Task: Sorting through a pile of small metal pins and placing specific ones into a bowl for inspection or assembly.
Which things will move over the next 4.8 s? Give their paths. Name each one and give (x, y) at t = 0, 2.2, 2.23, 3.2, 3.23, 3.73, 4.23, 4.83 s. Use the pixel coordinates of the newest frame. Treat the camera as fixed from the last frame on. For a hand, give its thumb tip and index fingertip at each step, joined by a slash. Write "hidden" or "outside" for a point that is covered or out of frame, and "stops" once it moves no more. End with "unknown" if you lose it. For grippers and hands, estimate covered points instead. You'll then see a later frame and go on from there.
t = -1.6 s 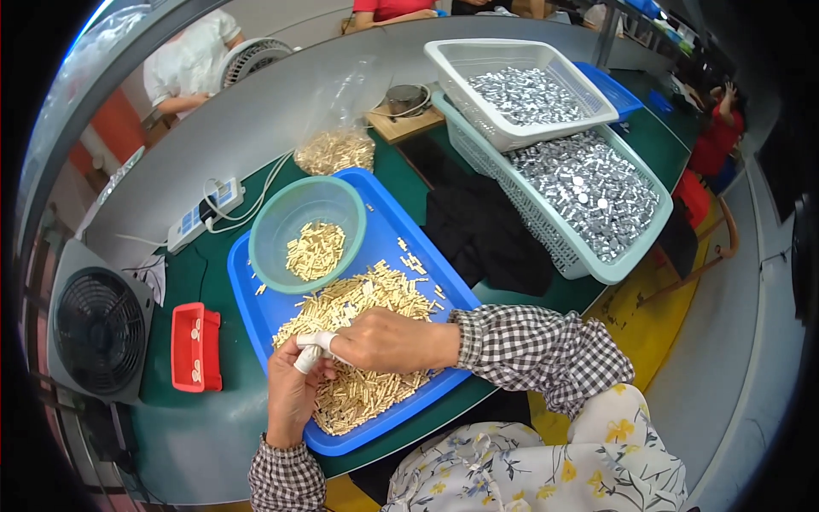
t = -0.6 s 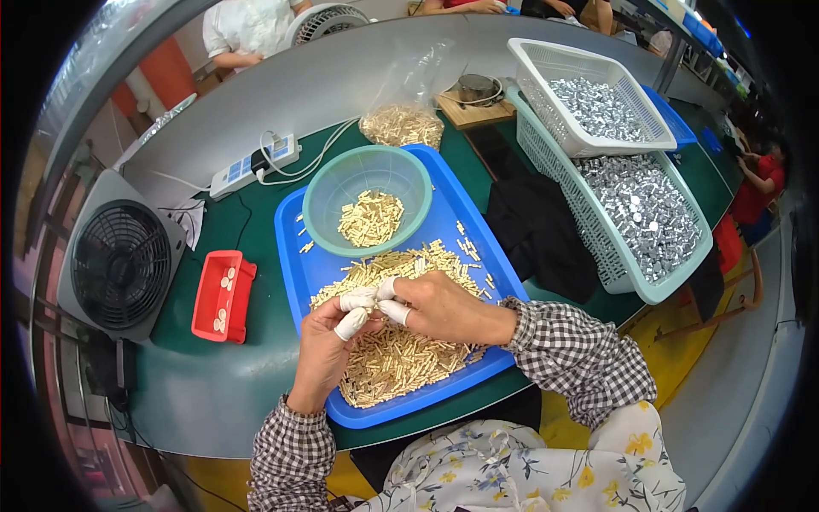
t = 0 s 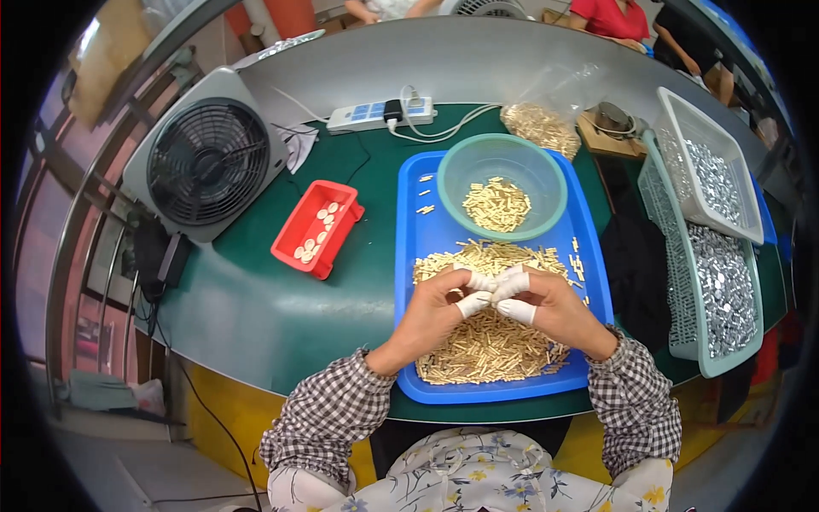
thin metal needle rod: hidden hidden hidden hidden hidden (593, 193) (609, 205) hidden
left hand: (482, 297)/(485, 288) (247, 502)/(177, 501) (249, 501)/(180, 501) (280, 467)/(229, 471) (274, 469)/(224, 471) unknown
right hand: (502, 314)/(496, 306) (608, 218)/(604, 219) (608, 219)/(604, 220) (604, 214)/(599, 214) (605, 214)/(600, 213) (600, 209)/(592, 209) (608, 218)/(601, 218) (622, 236)/(616, 238)

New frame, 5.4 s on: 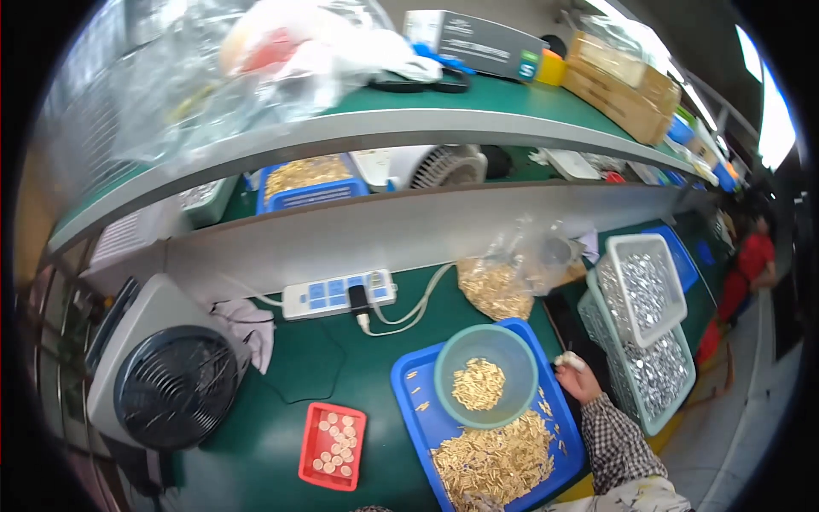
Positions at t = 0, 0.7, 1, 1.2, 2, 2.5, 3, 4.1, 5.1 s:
thin metal needle rod: hidden (574, 322) (607, 252) (611, 210) hidden hidden hidden (574, 366) (585, 411)
left hand: outside outside (405, 434)/(388, 403) (410, 413)/(393, 391) (397, 401)/(386, 393) (398, 403)/(385, 393) (401, 401)/(388, 395) (394, 427)/(390, 412) (479, 489)/(479, 477)
right hand: (569, 359)/(565, 361) (583, 332)/(576, 335) (615, 264)/(608, 266) (619, 221)/(612, 222) (601, 183)/(594, 181) (616, 158)/(609, 158) (651, 174)/(647, 173) (578, 380)/(571, 378) (592, 420)/(586, 420)

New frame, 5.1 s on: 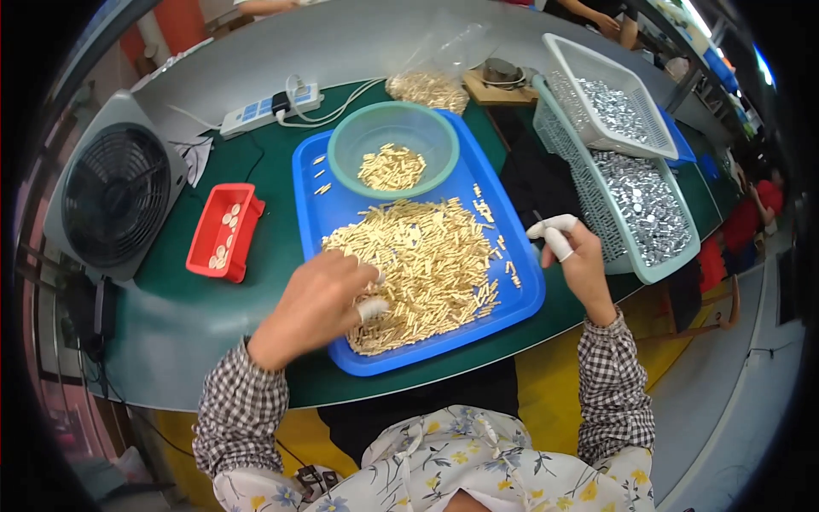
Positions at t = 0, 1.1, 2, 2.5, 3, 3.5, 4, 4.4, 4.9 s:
thin metal needle rod: (537, 216) (390, 199) (390, 208) (391, 240) (391, 246) (389, 247) (400, 239) (398, 239) (389, 269)
first bunch of gold pins: hidden hidden (364, 251) (374, 243) (376, 245) (380, 248) (387, 243) (387, 244) (370, 242)
left hand: (376, 301)/(374, 278) (382, 278)/(386, 266) (360, 254)/(364, 246) (360, 241)/(367, 238) (362, 243)/(370, 238) (370, 247)/(375, 240) (371, 250)/(378, 231) (377, 259)/(382, 236) (363, 247)/(367, 228)
right hand: (550, 232)/(541, 232) (406, 230)/(403, 219) (408, 232)/(403, 218) (418, 250)/(406, 235) (417, 256)/(400, 240) (416, 261)/(407, 249) (411, 245)/(405, 240) (416, 227)/(407, 219) (409, 277)/(401, 265)

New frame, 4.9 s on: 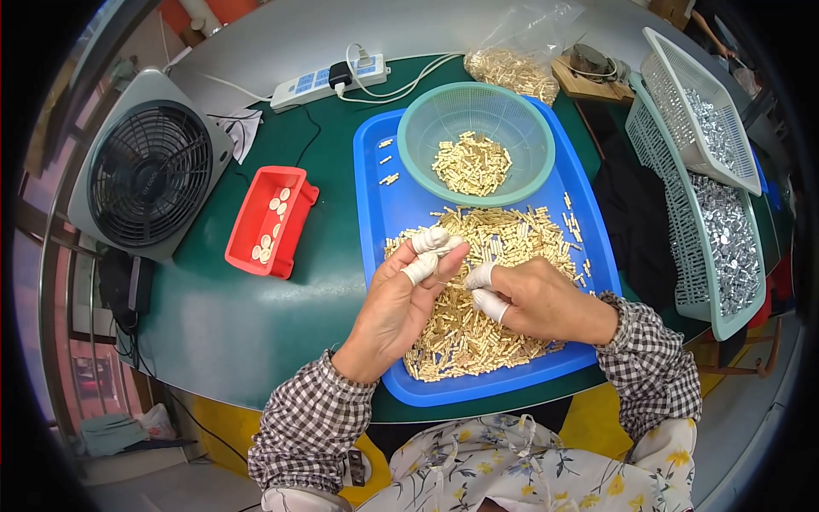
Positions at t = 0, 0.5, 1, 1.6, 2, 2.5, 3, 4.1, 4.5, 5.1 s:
thin metal needle rod: (461, 287) (466, 283) (464, 269) (467, 265) (475, 265) (515, 173) hidden hidden (512, 237) (475, 260)
first bunch of gold pins: (442, 252) (444, 251) (444, 260) (460, 262) (469, 263) (507, 165) hidden hidden hidden hidden
left hand: (433, 258)/(440, 234) (434, 259)/(441, 236) (438, 260)/(440, 229) (443, 267)/(442, 238) (454, 271)/(454, 255) (440, 271)/(437, 249) (469, 334)/(481, 309) (467, 327)/(475, 316) (461, 287)/(461, 281) (451, 268)/(459, 265)
right hand: (482, 299)/(476, 285) (483, 297)/(477, 279) (491, 288)/(480, 271) (489, 271)/(471, 269) (487, 274)/(465, 247) (528, 187)/(508, 159) (516, 128)/(516, 126) (572, 209)/(562, 209) (531, 244)/(523, 238) (503, 273)/(489, 257)

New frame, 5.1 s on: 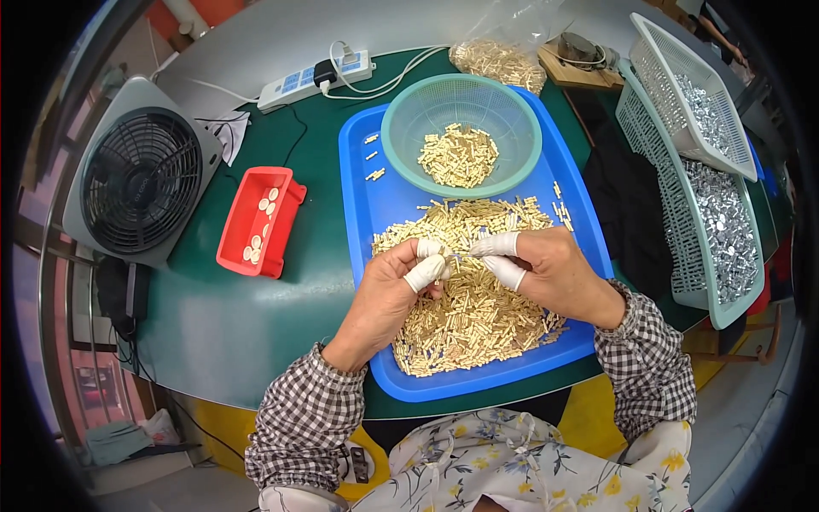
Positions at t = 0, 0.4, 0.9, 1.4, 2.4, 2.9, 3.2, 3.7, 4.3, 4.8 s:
thin metal needle rod: (462, 253) (465, 260) (469, 267) (470, 265) (467, 271) (499, 246) (505, 244) (463, 251) (461, 258) (465, 259)
left hand: (439, 262)/(447, 259) (439, 263)/(446, 257) (446, 269)/(450, 259) (441, 263)/(446, 253) (448, 271)/(447, 268) (436, 268)/(431, 252) (441, 272)/(436, 256) (439, 273)/(433, 261) (438, 278)/(440, 265) (437, 281)/(439, 268)
right hand: (492, 266)/(477, 250) (496, 273)/(482, 256) (495, 285)/(484, 270) (496, 277)/(481, 260) (481, 295)/(473, 272) (511, 252)/(497, 239) (515, 247)/(497, 220) (500, 272)/(479, 247) (505, 286)/(490, 268) (507, 281)/(478, 256)

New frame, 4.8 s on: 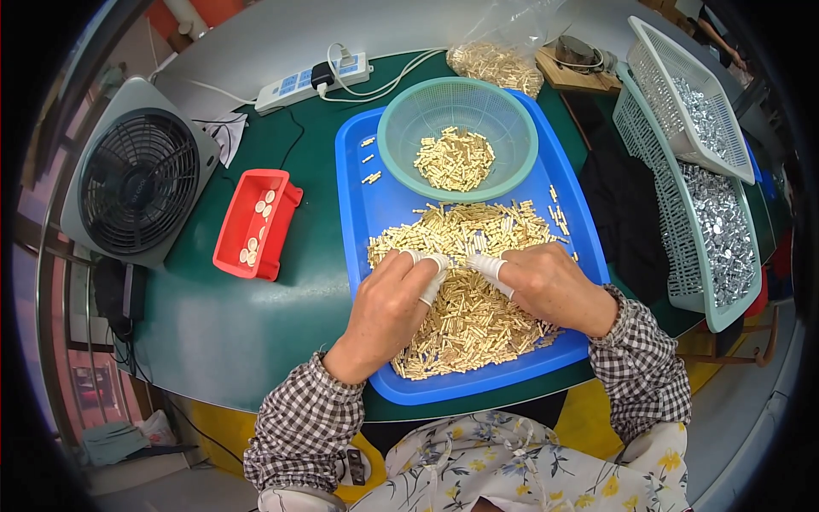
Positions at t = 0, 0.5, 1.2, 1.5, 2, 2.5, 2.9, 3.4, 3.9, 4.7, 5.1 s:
thin metal needle rod: (461, 262) (466, 281) (475, 272) (508, 167) (505, 145) (499, 131) (486, 161) (467, 207) (443, 259) stops
second bunch of gold pins: (450, 265) (460, 280) (467, 271) (506, 165) hidden hidden hidden hidden hidden hidden hidden
left hand: (432, 284)/(434, 271) (451, 286)/(453, 275) (450, 280)/(451, 267) (432, 265)/(431, 246) (438, 293)/(435, 279) (434, 291)/(432, 279) (431, 298)/(432, 286) (428, 299)/(427, 285) (417, 256)/(423, 251) (421, 261)/(419, 248) (420, 260)/(410, 233)
right hand: (502, 284)/(474, 259) (488, 301)/(468, 274) (498, 278)/(465, 245) (539, 189)/(514, 155) (528, 137)/(502, 116) (523, 127)/(498, 118) (555, 196)/(544, 191) (558, 201)/(549, 196) (475, 274)/(459, 258) (476, 277)/(461, 258) (472, 286)/(460, 269)

